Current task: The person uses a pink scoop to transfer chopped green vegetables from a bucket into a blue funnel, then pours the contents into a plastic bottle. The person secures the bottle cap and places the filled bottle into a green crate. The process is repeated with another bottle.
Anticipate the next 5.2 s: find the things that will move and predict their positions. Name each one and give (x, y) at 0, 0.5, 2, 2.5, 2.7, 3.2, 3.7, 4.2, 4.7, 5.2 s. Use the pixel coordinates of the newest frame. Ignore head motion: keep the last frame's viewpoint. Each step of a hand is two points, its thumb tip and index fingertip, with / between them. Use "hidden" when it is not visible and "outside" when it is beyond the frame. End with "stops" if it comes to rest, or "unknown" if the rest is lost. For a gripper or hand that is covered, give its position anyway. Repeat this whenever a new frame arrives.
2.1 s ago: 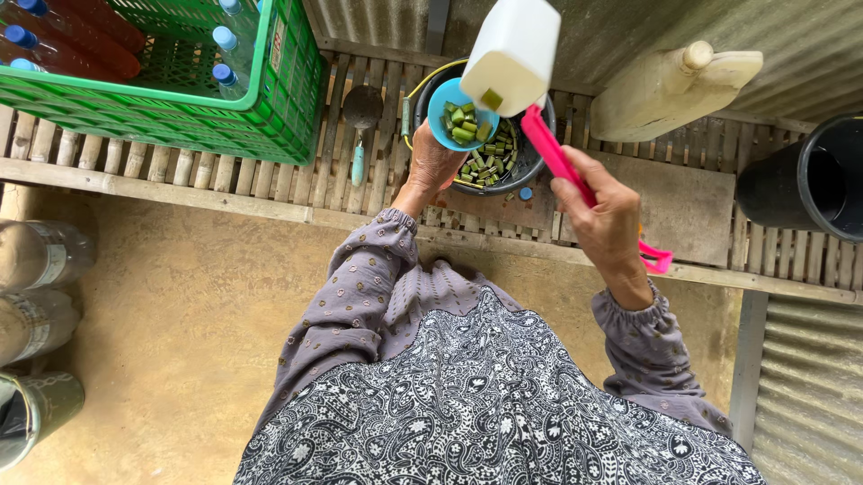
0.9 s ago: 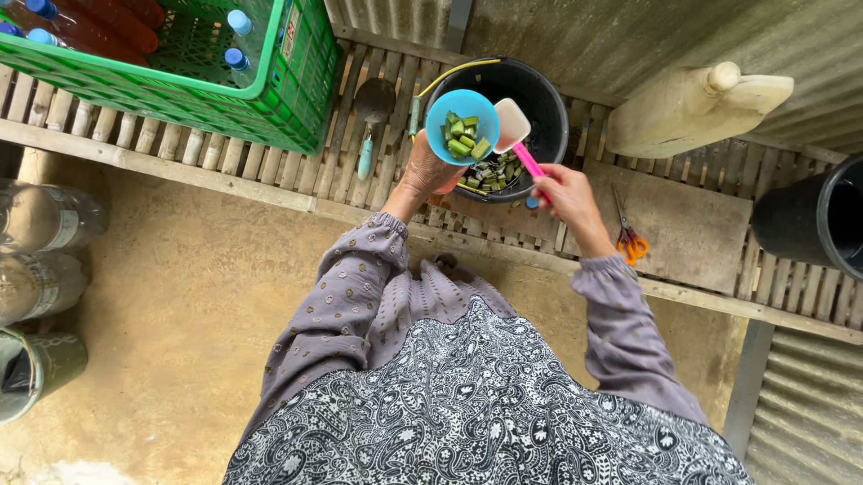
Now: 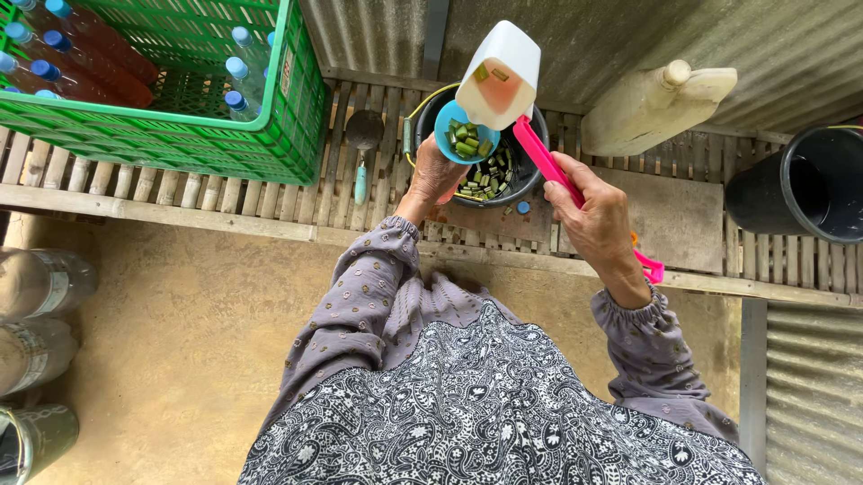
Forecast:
white scoop with pink handle: (502, 81) (506, 79) (502, 74) (495, 72) (487, 75) (509, 69) (493, 140) (491, 144) (547, 99) (514, 89)
right hand: (549, 188)/(556, 154) (547, 183)/(556, 154) (550, 187)/(558, 155) (549, 189)/(552, 157) (545, 187)/(546, 157) (557, 170)/(561, 144) (506, 173)/(509, 175) (499, 171)/(498, 172) (586, 179)/(580, 162) (561, 203)/(566, 169)

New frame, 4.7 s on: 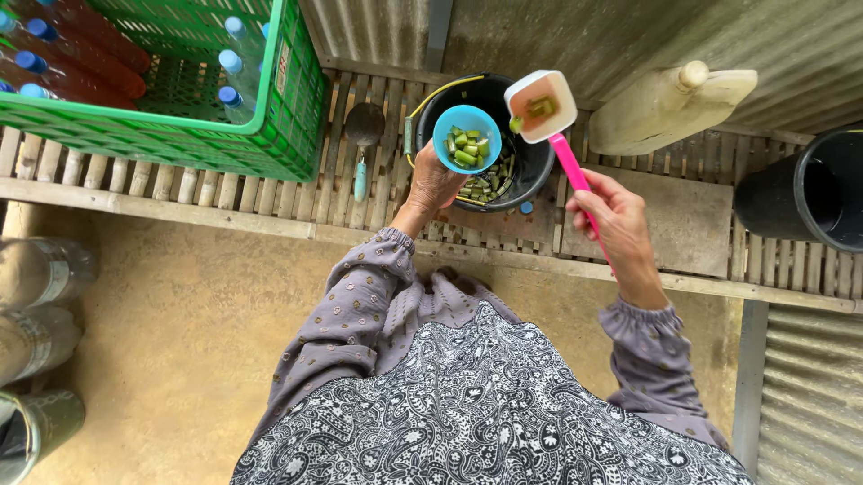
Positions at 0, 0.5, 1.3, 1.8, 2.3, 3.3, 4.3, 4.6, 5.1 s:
white scoop with pink handle: (542, 108) (505, 102) (496, 92) (495, 90) (497, 87) (493, 97) (494, 95) (488, 93) (497, 92)
right hand: (580, 193)/(575, 173) (551, 221)/(557, 185) (538, 212)/(550, 177) (536, 211)/(549, 176) (544, 215)/(558, 177) (540, 217)/(552, 181) (535, 211)/(549, 178) (533, 213)/(542, 182) (542, 211)/(557, 175)

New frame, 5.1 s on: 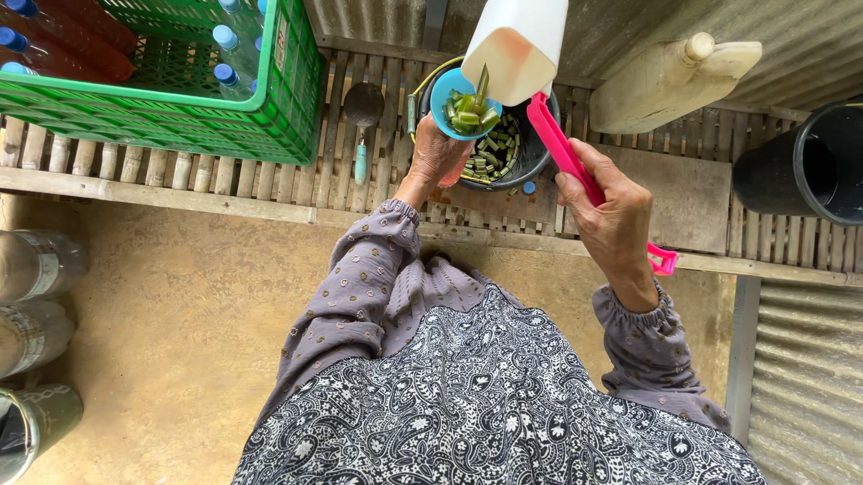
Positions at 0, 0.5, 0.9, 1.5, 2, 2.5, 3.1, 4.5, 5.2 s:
white scoop with pink handle: (516, 51) (502, 52) (497, 57) (499, 106) (493, 116) (546, 58) (497, 40) (491, 38) (482, 47)
blue funnel: (465, 106) (467, 110) (465, 116) (458, 119) (454, 118) (454, 106) (455, 106) (450, 104) (446, 108)
right hand: (560, 178)/(575, 140) (553, 177)/(560, 145) (562, 180)/(566, 151) (519, 148)/(516, 144) (505, 150)/(501, 147) (600, 153)/(595, 126) (560, 163)/(570, 126) (556, 160)/(564, 126) (555, 167)/(557, 134)

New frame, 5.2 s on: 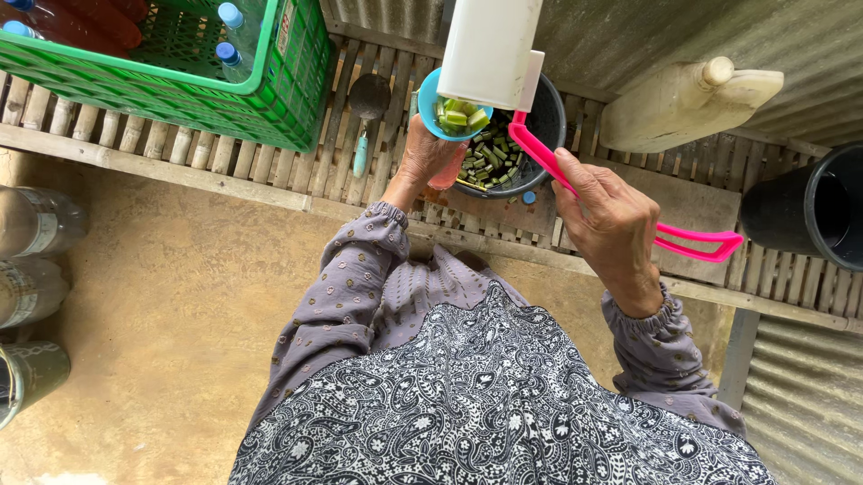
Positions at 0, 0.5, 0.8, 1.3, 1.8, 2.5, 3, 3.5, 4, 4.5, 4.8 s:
white scoop with pink handle: (492, 54) (505, 116) (490, 134) (506, 120) (525, 64) (493, 57) (486, 61) (485, 60) (486, 59) (487, 53) (544, 56)
right hand: (557, 183)/(561, 149) (539, 161)/(535, 150) (501, 158)/(503, 159) (542, 173)/(541, 160) (588, 194)/(596, 156) (557, 182)/(565, 145) (553, 183)/(561, 149) (553, 184)/(561, 148) (551, 184)/(559, 148) (555, 182)/(560, 147) (581, 179)/(591, 145)

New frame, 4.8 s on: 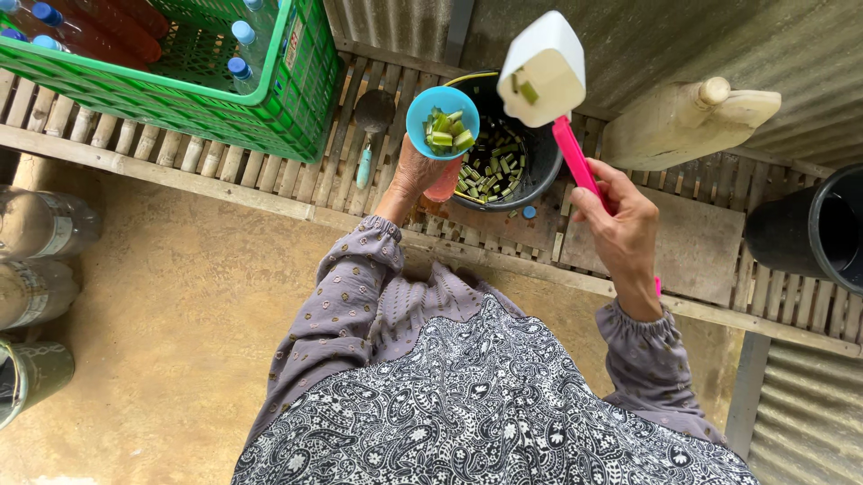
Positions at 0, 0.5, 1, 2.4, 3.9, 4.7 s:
white scoop with pink handle: (543, 73) (494, 142) hidden (479, 141) stops
blue funnel: (442, 123) (445, 134) (471, 149) (533, 127) (584, 196) (562, 184)
clear plastic bottle of reddish liquid: (441, 181) (440, 183) (451, 189) (458, 167) (464, 169) (460, 174)
blue bottle cap: (529, 212) (529, 212) (529, 212) (529, 212) (529, 212) (532, 233)
left hand: (465, 144)/(458, 123) (468, 152)/(462, 131) (482, 169)/(472, 141) (483, 184)/(457, 135) (473, 185)/(451, 137) (472, 198)/(455, 146)
right hand: (576, 190)/(586, 157) (498, 178)/(499, 171) (481, 174)/(484, 139) (526, 153)/(538, 145) (596, 197)/(580, 201) (535, 230)/(541, 213)

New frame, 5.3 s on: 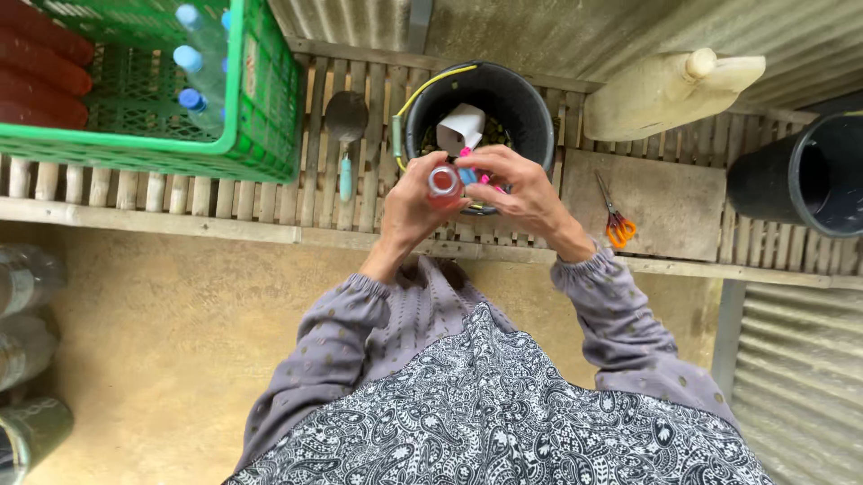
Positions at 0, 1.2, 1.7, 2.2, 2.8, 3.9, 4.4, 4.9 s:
clear plastic bottle of reddish liquid: (444, 186) (439, 173) (440, 173) (432, 190) (425, 190) (405, 202) (256, 203) outside
blue bottle cap: (467, 175) (434, 171) (438, 169) (436, 191) (428, 189) (409, 196) (214, 174) outside
left hand: (467, 202)/(441, 156) (467, 193)/(442, 147) (465, 192)/(443, 147) (457, 207)/(432, 166) (449, 204)/(431, 174) (431, 215)/(402, 177) (314, 234)/(271, 184) (80, 53)/outside
right hand: (471, 193)/(465, 163) (438, 187)/(436, 159) (437, 181)/(431, 150) (438, 207)/(430, 174) (416, 200)/(424, 167) (403, 214)/(401, 180) (219, 196)/(190, 158) outside

